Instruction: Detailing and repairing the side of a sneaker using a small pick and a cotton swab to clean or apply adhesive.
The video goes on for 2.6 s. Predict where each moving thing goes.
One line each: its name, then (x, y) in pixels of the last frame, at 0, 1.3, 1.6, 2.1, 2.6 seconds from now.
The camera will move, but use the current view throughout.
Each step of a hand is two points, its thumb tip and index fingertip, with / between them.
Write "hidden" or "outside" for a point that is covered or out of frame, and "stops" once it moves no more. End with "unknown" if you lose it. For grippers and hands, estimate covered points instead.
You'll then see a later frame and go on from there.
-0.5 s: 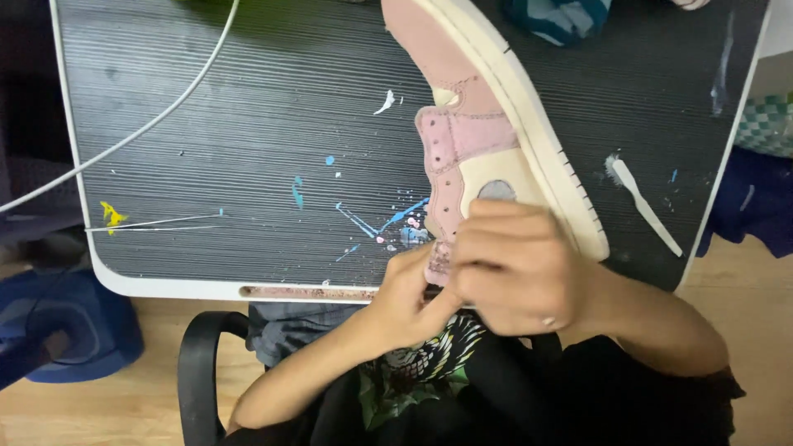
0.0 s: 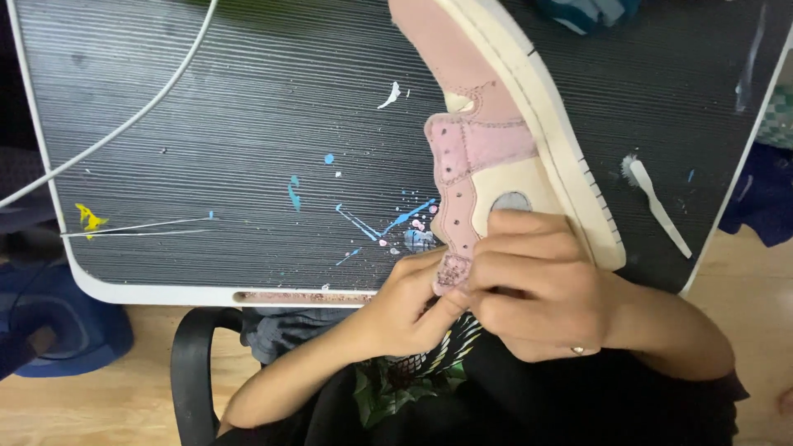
pink and cream high-top sneaker: (506, 159) (504, 162) (508, 158) (517, 143) (513, 145)
left hand: (467, 292)/(455, 299) (469, 295)/(459, 307) (462, 301)/(474, 299) (432, 270)/(457, 271) (431, 272)/(449, 281)
right hand: (462, 294)/(486, 301) (469, 304)/(507, 310) (464, 296)/(496, 304) (476, 274)/(502, 296) (463, 274)/(504, 300)

